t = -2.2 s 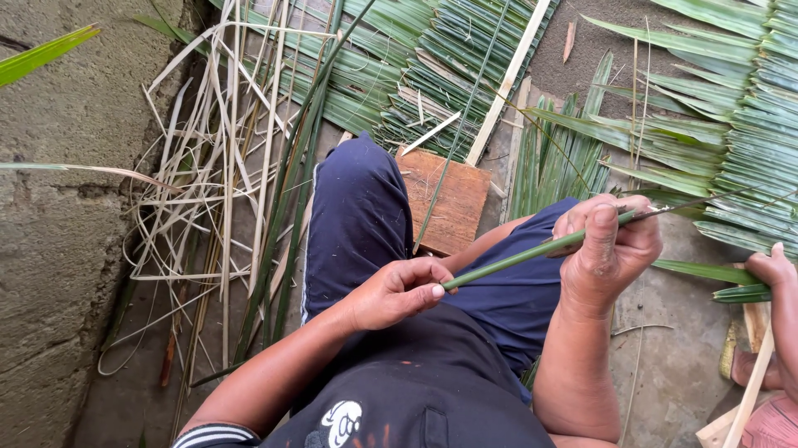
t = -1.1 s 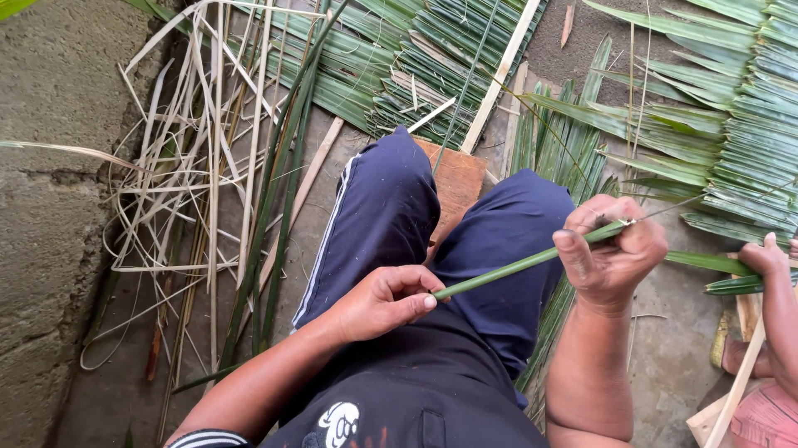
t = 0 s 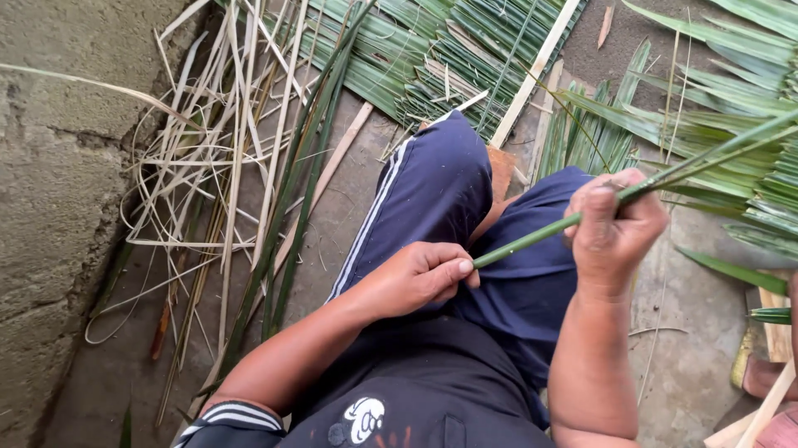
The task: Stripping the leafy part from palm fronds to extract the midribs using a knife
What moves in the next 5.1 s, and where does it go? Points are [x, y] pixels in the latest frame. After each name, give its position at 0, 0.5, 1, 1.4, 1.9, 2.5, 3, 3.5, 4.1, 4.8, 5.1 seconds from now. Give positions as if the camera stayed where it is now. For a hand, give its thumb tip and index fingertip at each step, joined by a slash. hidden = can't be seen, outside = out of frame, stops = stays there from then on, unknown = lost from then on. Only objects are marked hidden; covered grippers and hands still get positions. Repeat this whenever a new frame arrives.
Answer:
small knife with wooden handle: [630, 190] [569, 220] [519, 245] hidden hidden hidden hidden hidden hidden hidden hidden
long green palm stalk strip: [623, 197] [601, 193] [612, 205] [624, 213] [623, 219] [619, 221] [610, 203] [616, 187] [618, 160] [567, 162] [544, 122]
left hand: [470, 266]/[473, 288] [478, 263]/[480, 279] [485, 268]/[486, 286] [472, 276]/[475, 307] [458, 285]/[460, 311] [450, 285]/[450, 311] [467, 288]/[464, 305] [469, 278]/[468, 298] [468, 267]/[472, 273] [563, 145]/[571, 169] [559, 102]/[572, 122]
right hand: [608, 178]/[588, 208] [527, 202]/[524, 229] [494, 227]/[498, 255] [504, 230]/[524, 250] [553, 210]/[552, 240] [589, 204]/[584, 231] [519, 213]/[525, 235] [477, 230]/[491, 251] [474, 234]/[478, 259] [512, 234]/[496, 260] [442, 334]/[476, 316]

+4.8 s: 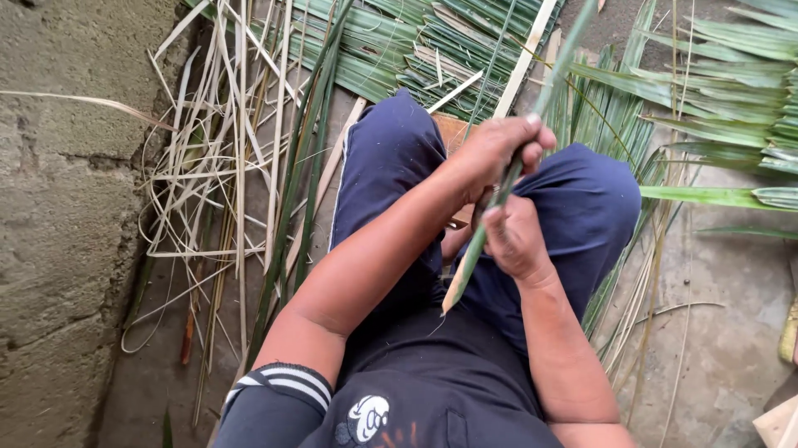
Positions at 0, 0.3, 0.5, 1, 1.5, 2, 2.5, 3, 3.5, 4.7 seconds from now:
small knife with wooden handle: hidden hidden [487, 296] [516, 293] [519, 283] [516, 280] [542, 280] [540, 268] [546, 279] [525, 266]
long green palm stalk strip: [530, 131] [519, 92] [520, 85] [511, 83] [502, 77] [496, 81] [480, 69] stops
thin pale palm midrib strip: hidden hidden hidden [526, 51] [512, 50] [502, 55] [489, 63] [489, 63] [489, 63] [508, 103]
left hand: [537, 115]/[551, 139] [532, 70]/[549, 89] [528, 29]/[535, 57] [508, 90]/[501, 102] [492, 123]/[484, 110] [490, 152]/[489, 152] [517, 154]/[520, 139] [452, 144]/[462, 127] [456, 182]/[452, 180] [505, 184]/[501, 177]
right hand: [482, 212]/[477, 241] [428, 322]/[464, 300] [450, 330]/[486, 317] [479, 300]/[506, 312] [486, 283]/[505, 301] [485, 281]/[499, 301] [532, 275]/[526, 293] [565, 241]/[511, 242] [565, 260]/[510, 264] [513, 243]/[499, 235]

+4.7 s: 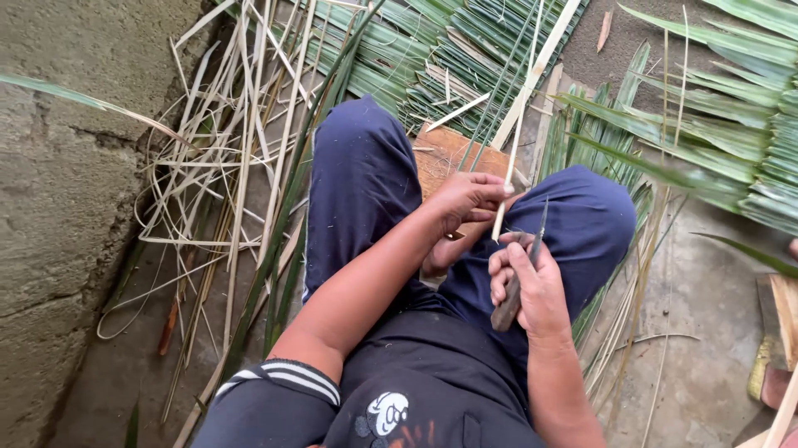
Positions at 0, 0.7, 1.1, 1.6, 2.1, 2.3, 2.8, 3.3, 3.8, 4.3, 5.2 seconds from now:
small knife with wooden handle: [525, 270] [523, 276] [535, 233] [531, 190] [487, 220] [469, 232] [424, 312] [495, 253] [522, 230] [530, 253] [536, 235]
thin pale palm midrib strip: [520, 118] [521, 137] [550, 146] [546, 148] [537, 145] [534, 147] [518, 143] [522, 142] [558, 125] [534, 103] [549, 113]
left hand: [510, 194]/[506, 189] [528, 91]/[546, 89] [570, 103]/[591, 108] [567, 107]/[593, 112] [560, 110]/[583, 114] [556, 104]/[578, 109] [545, 84]/[569, 84] [546, 90]/[576, 92] [524, 191]/[539, 196] [486, 188]/[496, 195] [463, 207]/[471, 219]
right hand: [516, 246]/[502, 239] [533, 259]/[502, 257] [544, 213]/[510, 228] [537, 193]/[521, 221] [489, 219]/[491, 240] [468, 246]/[472, 253] [430, 319]/[441, 322] [485, 224]/[487, 231] [510, 201]/[506, 210] [547, 212]/[516, 217] [530, 168]/[512, 162]

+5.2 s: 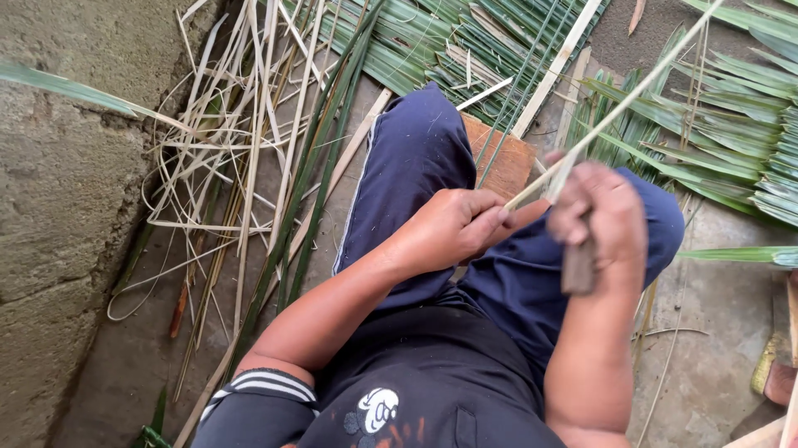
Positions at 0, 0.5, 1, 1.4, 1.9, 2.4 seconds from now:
small knife with wooden handle: [577, 243] [628, 192] [651, 142] [624, 145] [521, 214] [589, 195]
thin pale palm midrib strip: [611, 116] [605, 123] [572, 132] [533, 138] [563, 120] [570, 125]
left hand: [505, 213]/[510, 225] [428, 266]/[439, 280] [364, 303]/[376, 317] [320, 318]/[331, 308] [481, 180]/[496, 164] [432, 228]/[450, 235]
right hand: [576, 171]/[555, 163] [643, 116]/[614, 103] [665, 66]/[638, 59] [636, 69]/[610, 61] [527, 165]/[509, 148] [606, 118]/[579, 108]

